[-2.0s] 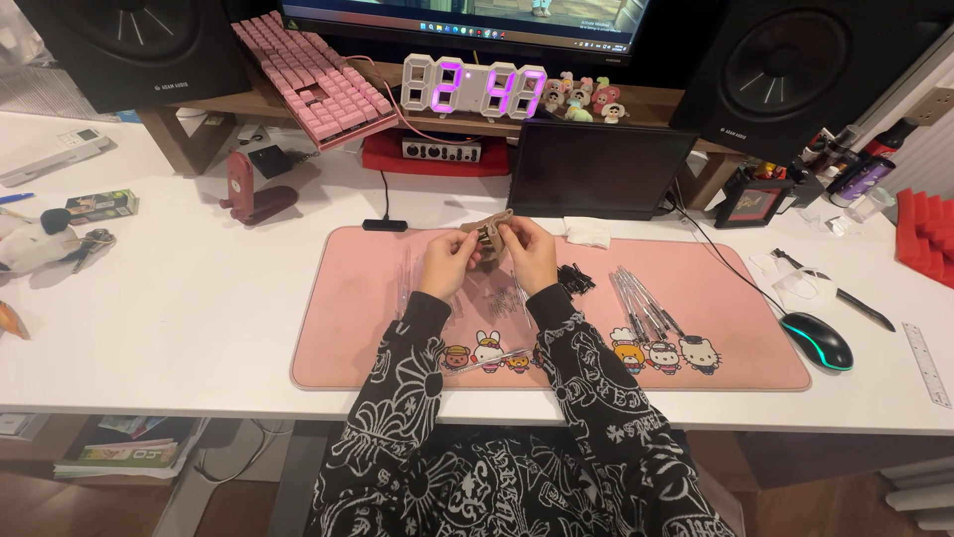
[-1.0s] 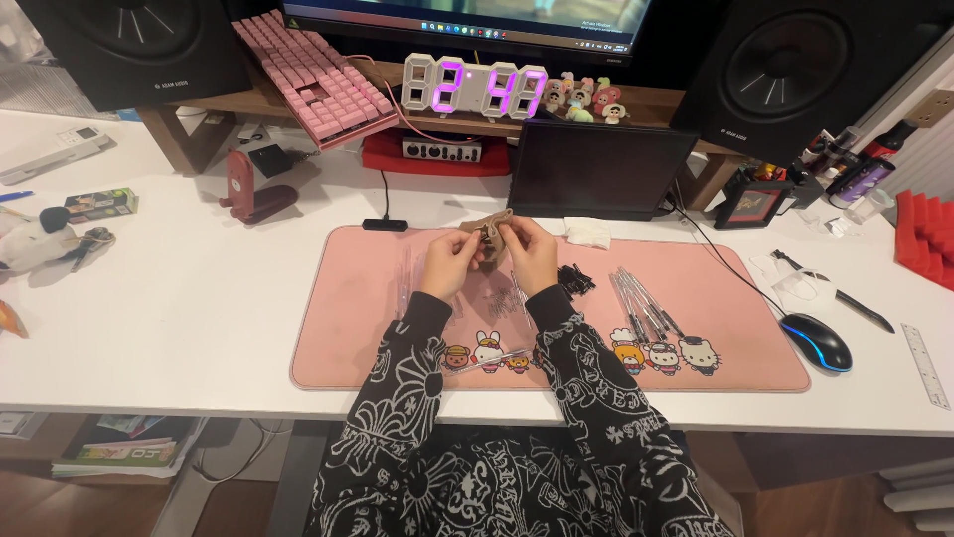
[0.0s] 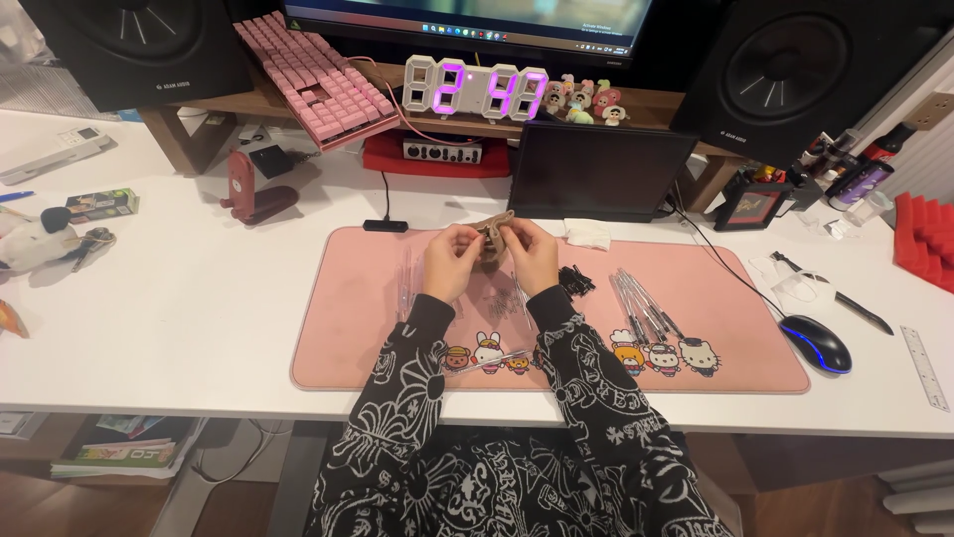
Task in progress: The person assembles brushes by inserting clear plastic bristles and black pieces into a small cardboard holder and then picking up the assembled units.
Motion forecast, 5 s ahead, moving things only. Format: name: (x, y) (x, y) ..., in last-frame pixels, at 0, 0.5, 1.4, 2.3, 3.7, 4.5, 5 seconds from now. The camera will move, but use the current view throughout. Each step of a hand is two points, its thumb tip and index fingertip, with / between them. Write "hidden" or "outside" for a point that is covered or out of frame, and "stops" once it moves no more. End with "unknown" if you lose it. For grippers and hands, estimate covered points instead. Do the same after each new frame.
brown cardboard holder: (492, 240) (490, 239) (484, 246) (489, 243) (495, 241) (493, 241) (507, 254)
right hand: (501, 227)/(501, 217) (500, 228)/(500, 220) (490, 234)/(491, 231) (494, 228)/(493, 221) (493, 229)/(490, 231) (522, 217)/(516, 216) (523, 221)/(521, 211)

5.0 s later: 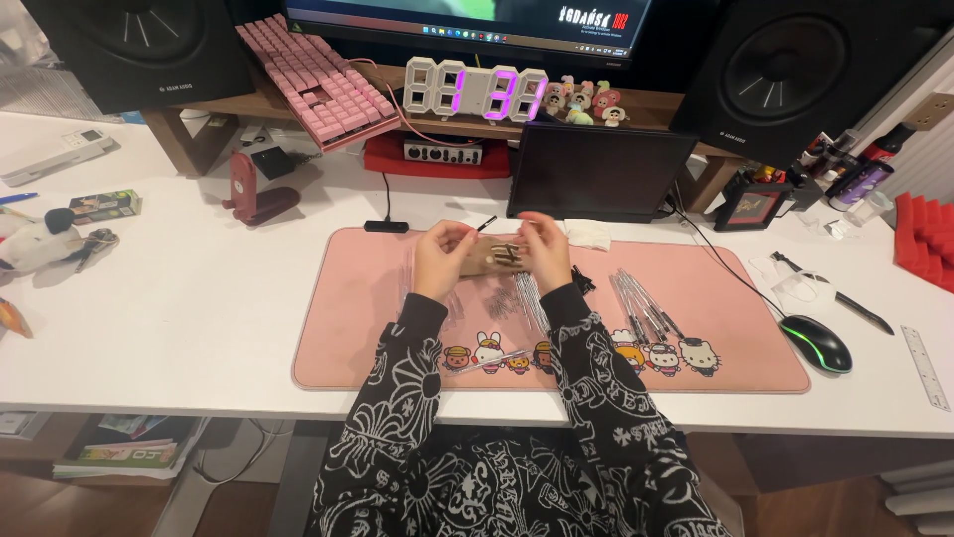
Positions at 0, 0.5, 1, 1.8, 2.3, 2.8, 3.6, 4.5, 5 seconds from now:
small black piece: (486, 224) (513, 224) (541, 220) (538, 219) (530, 227) (531, 238) (518, 246) (511, 250) (527, 239)
clear plastic barrel: (493, 361) (493, 361) (511, 354) (498, 287) (501, 281) (501, 286) (504, 286) (500, 287) (513, 274)
left hand: (477, 232)/(472, 227) (498, 249)/(492, 241) (521, 369)/(515, 349) (510, 256)/(515, 249) (513, 257)/(513, 249) (516, 265)/(515, 256) (517, 265)/(515, 257) (511, 261)/(509, 252) (520, 269)/(522, 264)
right hand: (524, 222)/(522, 212) (506, 231)/(499, 229) (546, 216)/(546, 216) (556, 215)/(549, 215) (549, 218)/(545, 206) (544, 220)/(541, 213) (519, 235)/(517, 226) (510, 242)/(503, 235) (533, 230)/(530, 217)

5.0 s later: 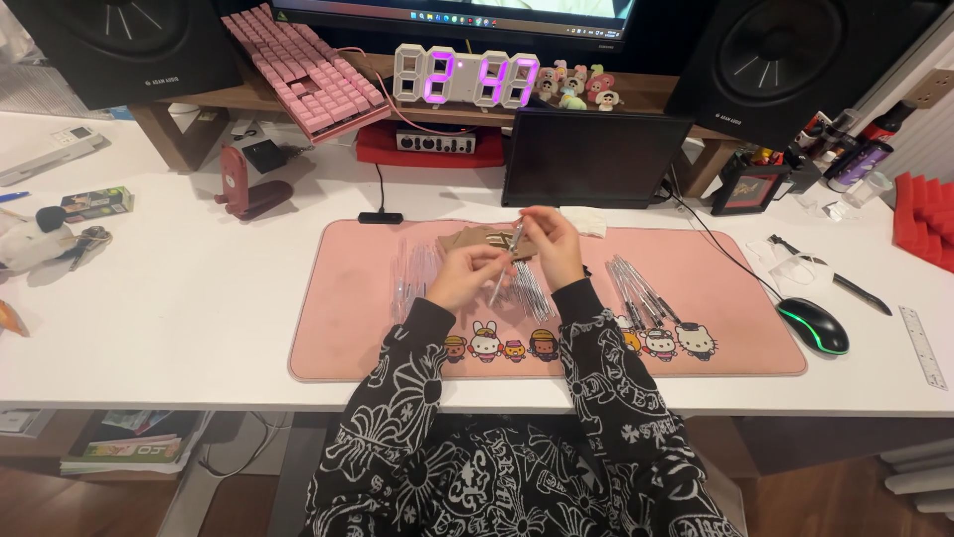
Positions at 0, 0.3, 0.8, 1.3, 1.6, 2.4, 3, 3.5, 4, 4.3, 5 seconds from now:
small black piece: (519, 228) (511, 215) (512, 223) (530, 214) (537, 217) (494, 237) (484, 252) (453, 225) (458, 215) (469, 221) (502, 244)
clear plastic barrel: (505, 264) (501, 254) (501, 260) (508, 247) (503, 237) (464, 223) (504, 237) (486, 223) (476, 253) (482, 262) (495, 282)
left hand: (512, 259)/(514, 253) (505, 255)/(506, 247) (507, 257)/(506, 250) (495, 242)/(507, 249) (500, 246)/(498, 230) (469, 225)/(475, 224) (481, 238)/(496, 242) (467, 225)/(467, 219) (465, 223)/(454, 200) (475, 232)/(470, 210) (502, 251)/(498, 224)
right hand: (525, 219)/(522, 206) (506, 232)/(511, 202) (503, 235)/(515, 214) (519, 225)/(534, 195) (528, 219)/(534, 201) (510, 230)/(503, 233) (523, 222)/(515, 221) (525, 224)/(519, 222) (515, 232)/(509, 221) (515, 231)/(509, 221) (504, 239)/(496, 234)

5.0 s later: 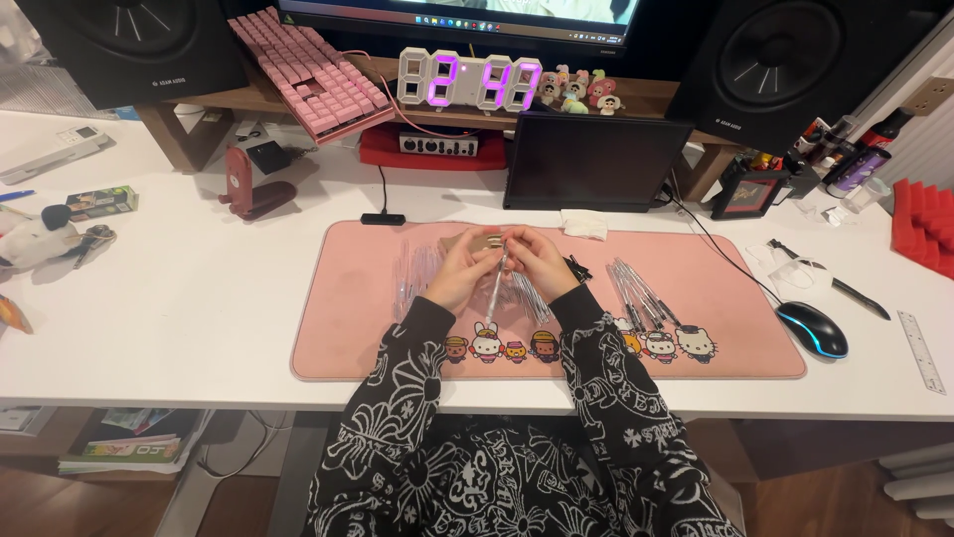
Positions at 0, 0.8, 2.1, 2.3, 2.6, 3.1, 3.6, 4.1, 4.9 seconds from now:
small black piece: (504, 246) (534, 236) (476, 234) (463, 223) (435, 214) (528, 224) hidden hidden hidden
clear plastic barrel: (496, 283) (497, 239) (506, 227) (496, 223) (470, 227) (504, 249) (495, 224) (512, 242) (642, 294)
left hand: (504, 253)/(499, 226) (495, 240)/(505, 227) (470, 223)/(485, 229) (477, 231)/(479, 222) (469, 226)/(473, 220) (487, 248)/(503, 244) (449, 215)/(474, 220) (470, 226)/(493, 225) (467, 231)/(487, 231)
right hand: (506, 241)/(497, 236) (509, 232)/(507, 245) (538, 219)/(535, 226) (533, 223)/(526, 222) (511, 234)/(497, 229) (523, 227)/(516, 234) (533, 222)/(529, 223) (533, 255)/(535, 247) (650, 299)/(655, 298)

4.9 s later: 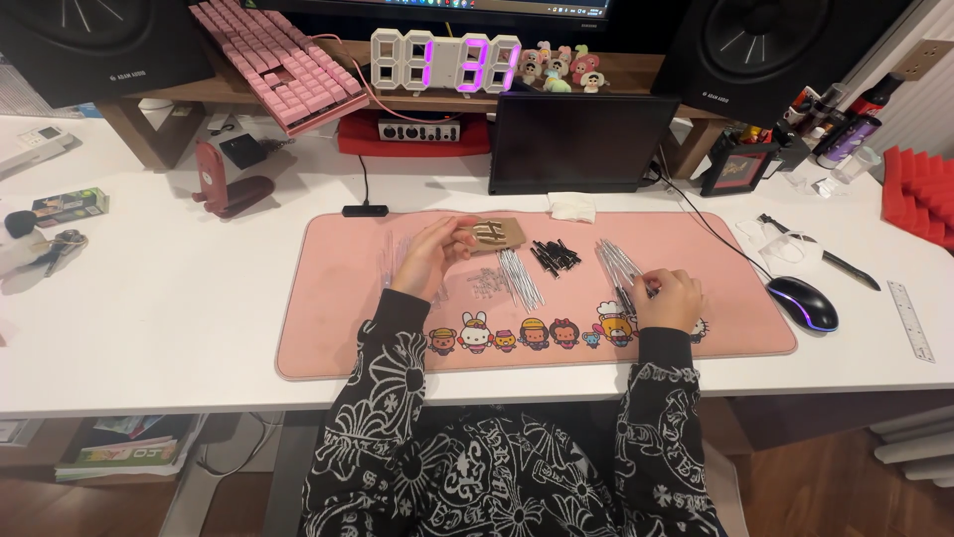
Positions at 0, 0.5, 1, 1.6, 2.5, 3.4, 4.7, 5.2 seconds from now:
brown cardboard holder: (492, 236) (492, 236) (492, 236) (456, 233) (454, 210) (449, 199) (461, 209) (440, 204)
clear plastic barrel: hidden hidden hidden hidden (403, 217) (478, 203) (480, 230) (484, 192)
left hand: (451, 221)/(473, 219) (346, 234)/(356, 233) (378, 269)/(362, 280) (373, 276)/(362, 275) (405, 223)/(398, 217) (471, 229)/(464, 220) (479, 240)/(474, 231) (478, 234)/(466, 220)
right hand: (641, 281)/(646, 280) (643, 267)/(650, 267) (485, 241)/(487, 224) (506, 235)/(516, 222) (500, 195)/(509, 188) (468, 209)/(466, 204) (499, 197)/(492, 194) (482, 205)/(477, 203)

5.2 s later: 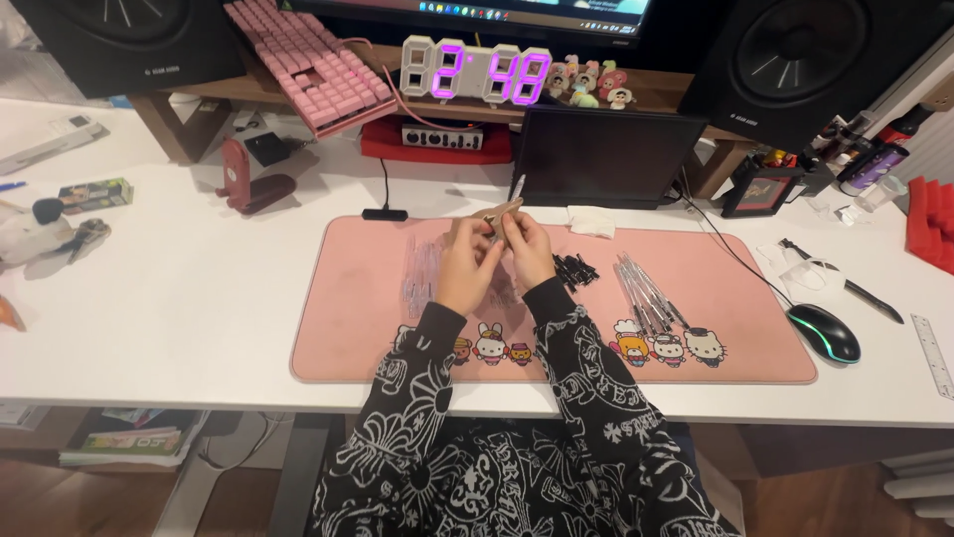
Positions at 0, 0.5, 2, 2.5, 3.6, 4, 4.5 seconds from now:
brown cardboard holder: (493, 221) (500, 226) (515, 224) (516, 225) (500, 223) stops
clear plastic barrel: (510, 203) (507, 244) (510, 244) (505, 237) (511, 214) (497, 236) (473, 228)
right hand: (505, 215)/(499, 213) (529, 207)/(520, 205) (541, 205)/(531, 202) (542, 204)/(534, 198) (508, 216)/(504, 215) (526, 210)/(521, 208) (516, 211)/(512, 210)

